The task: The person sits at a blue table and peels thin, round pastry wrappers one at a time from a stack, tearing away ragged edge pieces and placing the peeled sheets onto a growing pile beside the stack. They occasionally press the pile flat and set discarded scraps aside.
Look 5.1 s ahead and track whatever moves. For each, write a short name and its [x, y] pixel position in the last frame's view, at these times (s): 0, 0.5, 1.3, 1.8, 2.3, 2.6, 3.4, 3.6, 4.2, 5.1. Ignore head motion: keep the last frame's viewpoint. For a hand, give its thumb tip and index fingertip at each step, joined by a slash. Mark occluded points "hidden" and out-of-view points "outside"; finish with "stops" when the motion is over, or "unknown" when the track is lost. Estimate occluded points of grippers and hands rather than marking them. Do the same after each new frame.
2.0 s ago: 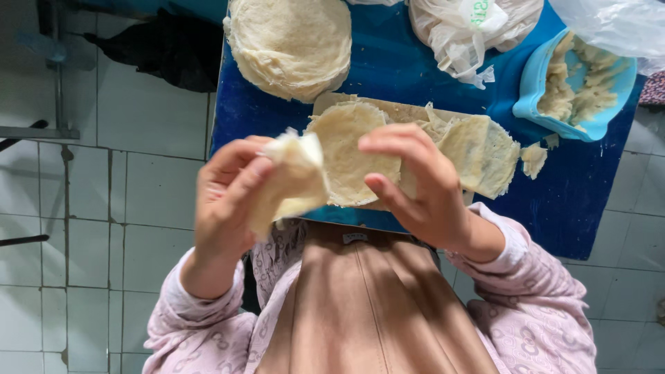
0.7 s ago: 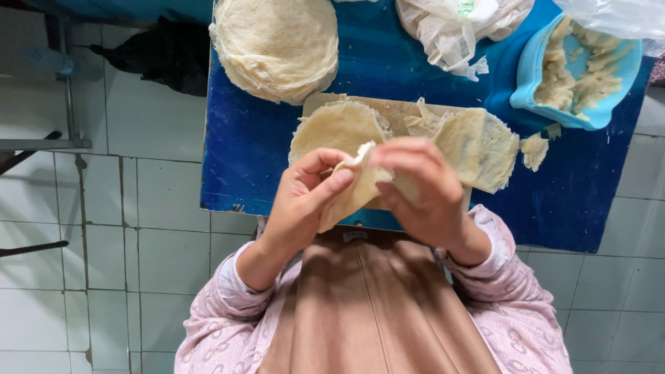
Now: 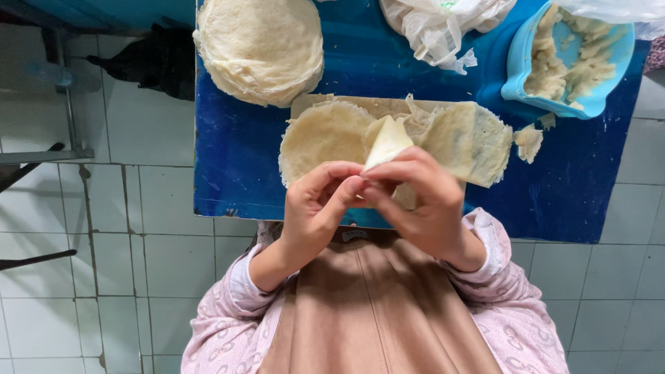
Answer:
thin round pastry wrapper: [382, 156] [362, 156] [363, 157] [362, 163] [370, 165] [360, 174] [339, 165] [334, 158] [338, 186] [338, 180]
left hand: [355, 179]/[360, 167] [334, 173]/[342, 173] [349, 183]/[352, 168] [344, 180]/[343, 155] [358, 184]/[355, 172] [332, 176]/[333, 169] [293, 161]/[298, 158] [295, 159]/[309, 151] [313, 179]/[319, 171] [281, 162]/[290, 152]
right hand: [369, 191]/[374, 176] [363, 193]/[363, 187] [367, 176]/[363, 174] [384, 171]/[382, 168] [397, 174]/[404, 163] [392, 172]/[390, 153] [386, 150]/[393, 141] [391, 145]/[372, 130] [380, 174]/[366, 158] [416, 141]/[411, 134]

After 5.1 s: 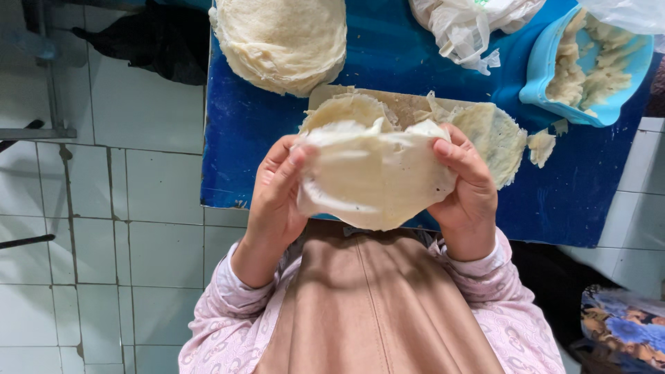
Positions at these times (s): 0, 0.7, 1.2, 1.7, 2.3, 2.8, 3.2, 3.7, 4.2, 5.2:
thin round pastry wrapper: [359, 177] [390, 154] [344, 139] [300, 151] [231, 110] [395, 189] [367, 146] [351, 130] [355, 137] [359, 153]
thin round pastry wrapper: hidden hidden hidden [346, 165] [491, 131] [512, 116] [512, 116] [512, 116] [512, 116] [514, 135]
left hand: [302, 155]/[310, 145] [358, 189]/[361, 176] [330, 159]/[325, 145] [249, 127]/[259, 119] [219, 87]/[214, 67] [393, 192]/[390, 159] [351, 153]/[344, 129] [325, 181]/[339, 164] [316, 201]/[330, 192] [441, 179]/[454, 144]
right hand: [440, 140]/[435, 133] [437, 127]/[434, 123] [379, 161]/[408, 126] [387, 190]/[378, 176] [532, 128]/[538, 119] [387, 192]/[359, 168] [398, 155]/[408, 141] [395, 174]/[381, 169] [392, 189]/[381, 183] [515, 142]/[519, 135]

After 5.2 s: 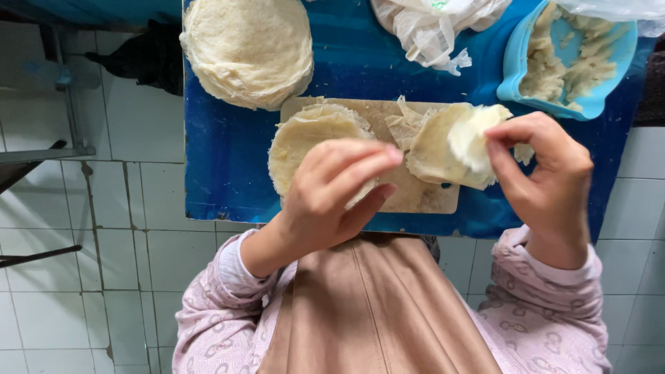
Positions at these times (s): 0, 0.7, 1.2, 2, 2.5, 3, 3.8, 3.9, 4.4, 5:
thin round pastry wrapper: [476, 137] [320, 238] [347, 244] [305, 150] [288, 155] [295, 180] [311, 158] [312, 159] [317, 148] [317, 148]
thin translucent pastry wrapper: [447, 151] [447, 151] [447, 151] [447, 151] [447, 151] [447, 151] [447, 151] [447, 151] [454, 138] [366, 189]
left hand: [394, 188]/[397, 154] [289, 181]/[281, 175] [339, 251]/[346, 224] [281, 163]/[272, 140] [308, 175]/[301, 150] [289, 180]/[291, 173] [291, 140]/[285, 128] [292, 140]/[281, 116] [327, 167]/[325, 147] [349, 185]/[359, 170]
right hand: [481, 144]/[484, 136] [367, 248]/[355, 236] [370, 227]/[362, 216] [351, 164]/[347, 157] [331, 168]/[331, 159] [343, 167]/[331, 148] [349, 134]/[352, 130] [351, 142]/[356, 126] [428, 172]/[435, 166] [383, 192]/[377, 178]

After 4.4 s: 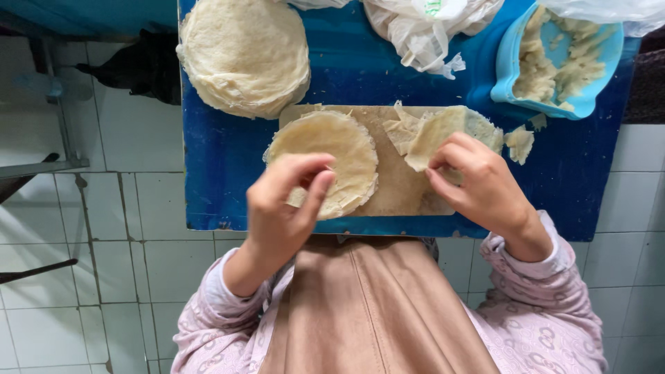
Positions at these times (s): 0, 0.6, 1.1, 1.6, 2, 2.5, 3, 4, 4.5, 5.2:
thin translucent pastry wrapper: [455, 140] [371, 193] [300, 161] [310, 156] [318, 161] stops
thin bunch of round pastry wrappers: hidden hidden hidden hidden hidden [237, 80] [239, 62] [372, 5] [370, 150] [358, 162]
left hand: [331, 172]/[328, 153] [353, 190]/[362, 175] [283, 144]/[281, 130] [293, 208]/[303, 192] [310, 216]/[320, 199] [224, 105]/[210, 98] [242, 113]/[232, 86] [249, 99]/[246, 74] [324, 151]/[371, 160] [346, 186]/[339, 149]
right hand: [429, 174]/[435, 168] [386, 196]/[380, 182] [318, 117]/[319, 111] [369, 188]/[344, 177] [387, 183]/[359, 174] [248, 95]/[253, 65] [253, 45]/[259, 37] outside [362, 206]/[360, 171] [384, 179]/[374, 179]

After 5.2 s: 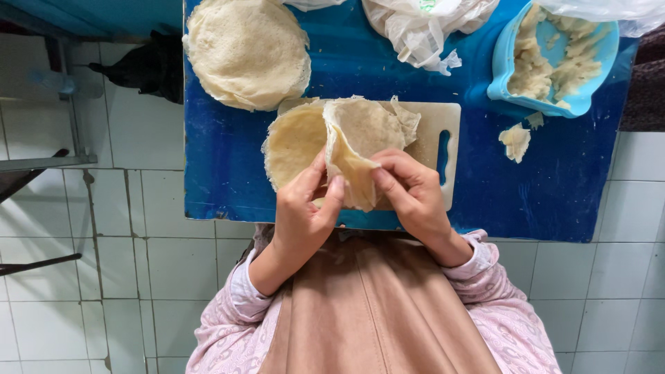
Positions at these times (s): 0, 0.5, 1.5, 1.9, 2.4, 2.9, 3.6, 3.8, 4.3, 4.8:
thin bunch of round pastry wrappers: [351, 154] [358, 162] [343, 168] [353, 169] [344, 162] [353, 167] [353, 173] [342, 180] [269, 163] [239, 270]
pale round pastry wrapper: [374, 135] [386, 159] [434, 140] stops
thin round pastry wrapper: hidden hidden hidden hidden hidden hidden [368, 170] [377, 172] [372, 152] [318, 239]
left hand: [338, 177]/[332, 140] [332, 177]/[339, 160] [338, 190]/[333, 177] [334, 188]/[335, 177] [320, 190]/[316, 151] [312, 173]/[314, 135] [339, 201]/[340, 173] [319, 189]/[323, 166] [242, 171]/[240, 152] [268, 232]/[288, 180]
right hand: [377, 172]/[367, 172] [391, 153]/[384, 142] [360, 217]/[370, 187] [384, 171]/[386, 169] [361, 184]/[357, 179] [378, 180]/[375, 174] [372, 174]/[362, 164] [391, 166]/[383, 163] [429, 143]/[411, 127] [355, 215]/[337, 210]

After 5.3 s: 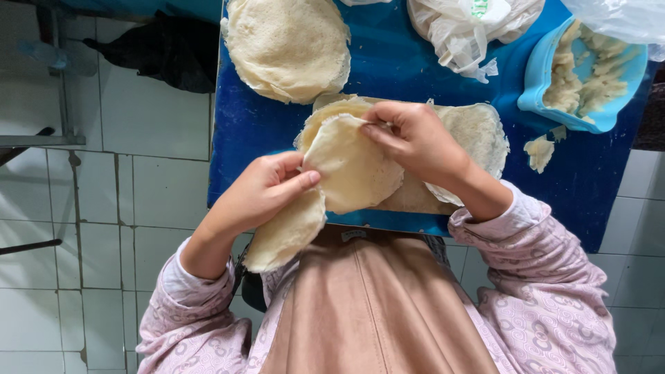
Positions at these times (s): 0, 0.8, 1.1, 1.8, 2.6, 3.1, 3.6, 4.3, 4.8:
thin bunch of round pastry wrappers: [285, 231] [298, 203] [378, 150] [382, 167] [348, 154] [283, 145] [385, 162] [373, 183] [376, 185]
thin round pastry wrapper: [351, 164] [360, 139] stops
layered round pastry wrappers: hidden hidden hidden [404, 167] [400, 155] [583, 147] [480, 146] stops
left hand: [315, 177]/[321, 183] [223, 188]/[264, 176] [342, 168]/[373, 144] [359, 173]/[360, 165] [310, 146]/[330, 125] [240, 143]/[267, 113] [382, 206]/[388, 172] [342, 175]/[371, 129] [369, 196]/[357, 149]
right hand: [364, 131]/[365, 129] [368, 155]/[370, 136] [355, 201]/[373, 175] [408, 172]/[405, 168] [433, 156]/[433, 159] [622, 173]/[623, 169] [431, 208]/[420, 179] [369, 223]/[372, 192] [392, 197]/[382, 196]

